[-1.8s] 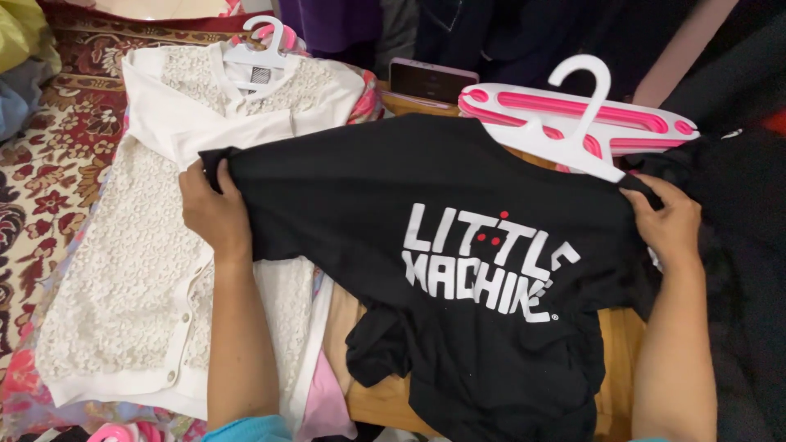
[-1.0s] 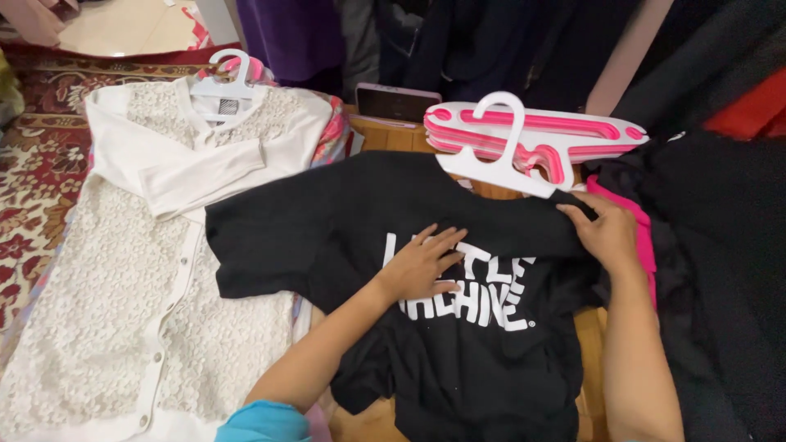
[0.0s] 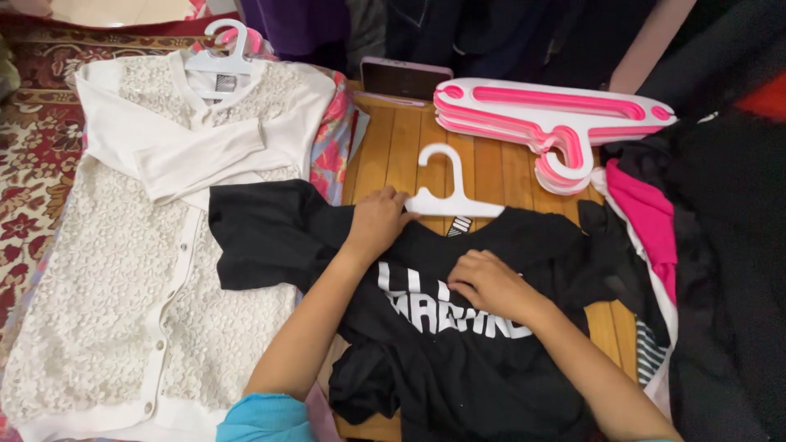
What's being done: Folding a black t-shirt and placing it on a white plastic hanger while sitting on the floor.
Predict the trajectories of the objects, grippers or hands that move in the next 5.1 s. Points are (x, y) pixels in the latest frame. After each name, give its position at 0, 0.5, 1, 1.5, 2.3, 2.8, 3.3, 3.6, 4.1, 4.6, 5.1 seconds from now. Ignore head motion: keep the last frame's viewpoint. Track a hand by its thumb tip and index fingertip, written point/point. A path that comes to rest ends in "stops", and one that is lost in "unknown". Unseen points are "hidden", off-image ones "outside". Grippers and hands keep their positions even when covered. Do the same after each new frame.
black printed t-shirt: (448, 319) (451, 320) (451, 311) (457, 311) (454, 300) (457, 293) (458, 292) (459, 293) (445, 292) (443, 293) (449, 281)
white plastic hanger: (456, 203) (449, 173) (438, 171) (430, 180) (429, 178) (443, 164) stops
left hand: (416, 218)/(405, 196) (411, 189)/(396, 169) (401, 187)/(388, 169) (385, 190)/(375, 175) (353, 184)/(351, 179) (269, 213)/(249, 197) (246, 194)/(233, 194) (261, 194)/(250, 192) (224, 215)/(210, 200) (291, 282)/(266, 331) (256, 221)/(252, 225)
right hand: (451, 288)/(453, 287) (445, 328)/(445, 327) (560, 256)/(572, 247) (714, 288)/(732, 278) (442, 191)/(441, 168) (454, 175)/(454, 157) (492, 210)/(488, 192) (440, 191)/(438, 170) (466, 185)/(462, 172) (603, 320)/(618, 355) (673, 255)/(672, 257)

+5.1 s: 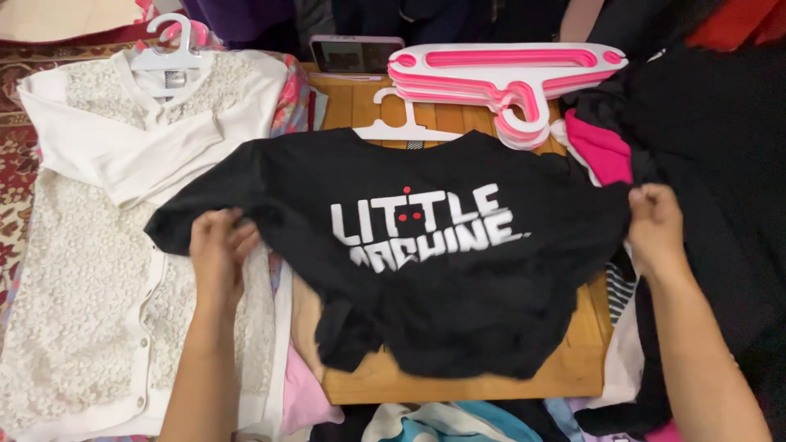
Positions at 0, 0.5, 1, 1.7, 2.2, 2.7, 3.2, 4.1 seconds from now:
black printed t-shirt: (424, 246) (431, 226) (431, 226) (420, 266) (424, 264) (428, 255) (431, 253) (412, 208)
left hand: (226, 211)/(223, 216) (293, 224)/(289, 231) (365, 283)/(367, 266) (285, 329)/(302, 338) (305, 224)/(303, 230) (238, 184)/(232, 189) (307, 229)/(290, 256) (242, 194)/(231, 201)
right hand: (636, 194)/(636, 196) (594, 203)/(614, 194) (500, 329)/(502, 301) (599, 360)/(577, 328) (565, 236)/(562, 237) (665, 148)/(661, 147) (588, 227)/(606, 239) (625, 180)/(620, 172)

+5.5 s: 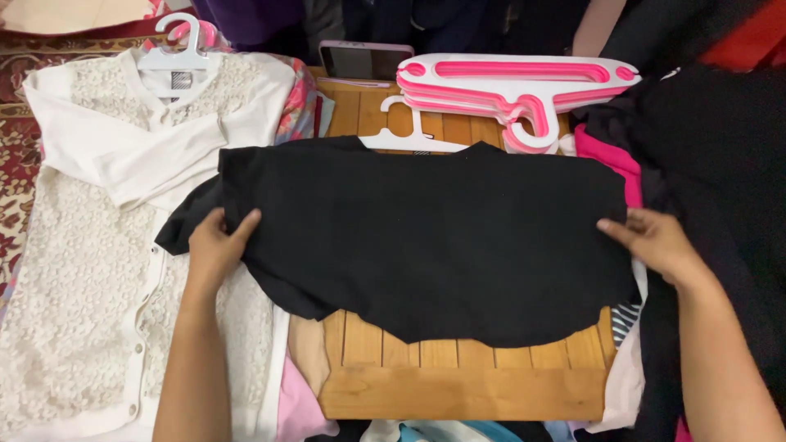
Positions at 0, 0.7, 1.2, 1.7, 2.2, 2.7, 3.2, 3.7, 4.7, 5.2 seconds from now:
black printed t-shirt: (424, 239) (421, 235) (411, 254) (412, 281) (417, 238) (416, 240) (407, 248) (413, 258) (458, 287) (393, 212)
white plastic hanger: (415, 140) (415, 140) (415, 140) (415, 140) (415, 140) (409, 138) (405, 147) (404, 165) (497, 204) (417, 115)
left hand: (257, 213)/(234, 234) (253, 212)/(231, 234) (89, 344)/(146, 313) (174, 260)/(136, 270) (265, 181)/(222, 155) (286, 183)/(265, 183) (267, 182)/(256, 171) (286, 185)/(268, 177) (353, 201)/(339, 191) (166, 163)/(158, 156)
right hand: (602, 225)/(626, 210) (619, 207)/(630, 216) unknown

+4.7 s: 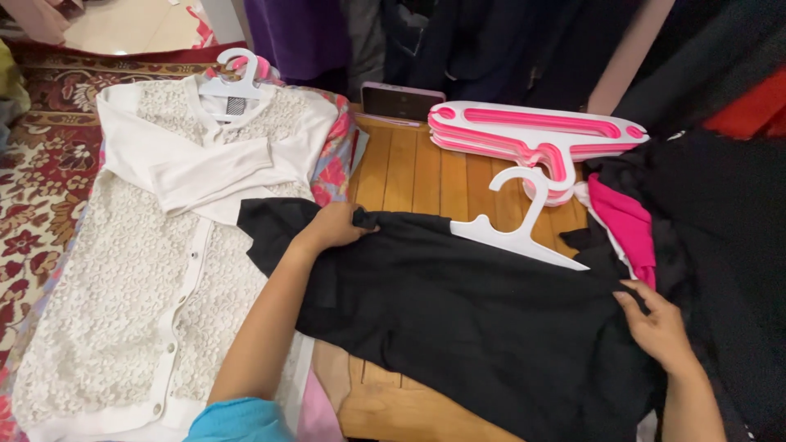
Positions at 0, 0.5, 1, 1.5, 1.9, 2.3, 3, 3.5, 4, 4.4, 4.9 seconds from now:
black printed t-shirt: (473, 319) (425, 238) (214, 227) (247, 166) (235, 163) (237, 166) (231, 158) (240, 165) (206, 201) (166, 308) (192, 276)
white plastic hanger: (518, 239) (465, 153) (208, 122) (245, 80) stops
left hand: (379, 227)/(364, 218) (229, 176)/(222, 170) outside (165, 99)/(113, 61) (187, 133)/(153, 119) (147, 144)/(117, 131) (169, 143)/(168, 126) (190, 174)/(183, 170) (18, 340)/(11, 294) outside (134, 313)/(126, 290)
right hand: (618, 296)/(618, 284) (609, 205)/(604, 191) (358, 142)/(358, 136) (329, 103)/(338, 102) (317, 110)/(329, 88) (276, 197)/(263, 150) (264, 156)/(257, 143) (260, 215)/(262, 205) (297, 274)/(276, 266) outside (243, 320)/(236, 316)

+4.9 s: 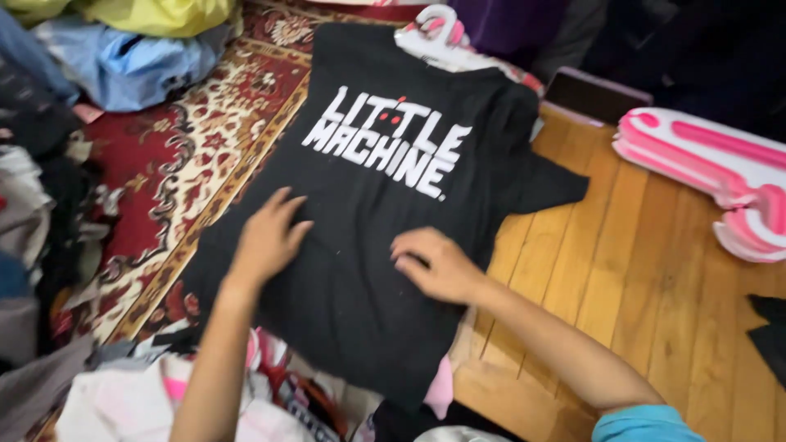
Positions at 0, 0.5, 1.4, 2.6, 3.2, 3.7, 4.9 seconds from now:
black printed t-shirt: (362, 209) (356, 191) (368, 174) (385, 173) (374, 173) (363, 188) (372, 193)
left hand: (307, 224)/(305, 202) (446, 115)/(431, 93) (482, 121)/(476, 94) (531, 160)/(532, 121) (438, 86)/(449, 97) (398, 117)/(389, 104) (299, 122)/(295, 136)
right hand: (399, 262)/(394, 256) (445, 117)/(453, 102) (539, 132)/(547, 120) (595, 202)/(600, 208) (475, 99)/(462, 102) (461, 116)/(467, 98) (357, 97)/(362, 98)

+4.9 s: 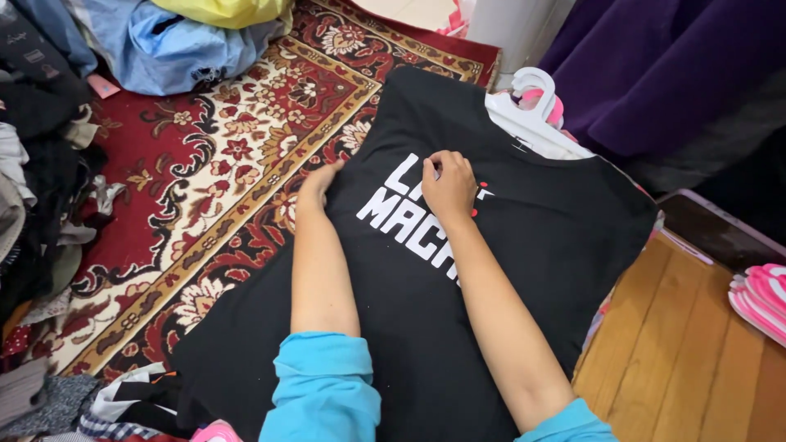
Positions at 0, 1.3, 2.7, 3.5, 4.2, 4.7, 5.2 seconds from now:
black printed t-shirt: (411, 264) (417, 272) (425, 257) (424, 260) (430, 259) (433, 251) (438, 256)
left hand: (342, 160)/(332, 171) (382, 141)/(368, 138) (392, 129)/(374, 117) (445, 156)/(441, 129) (501, 226)/(492, 209) (517, 178)/(519, 157) (537, 220)/(543, 201)
right hand: (426, 163)/(431, 165) (463, 151)/(488, 129) (447, 112)/(463, 99) (440, 261)/(441, 220) (545, 217)/(560, 212) (583, 208)/(600, 214) (522, 230)/(538, 202)

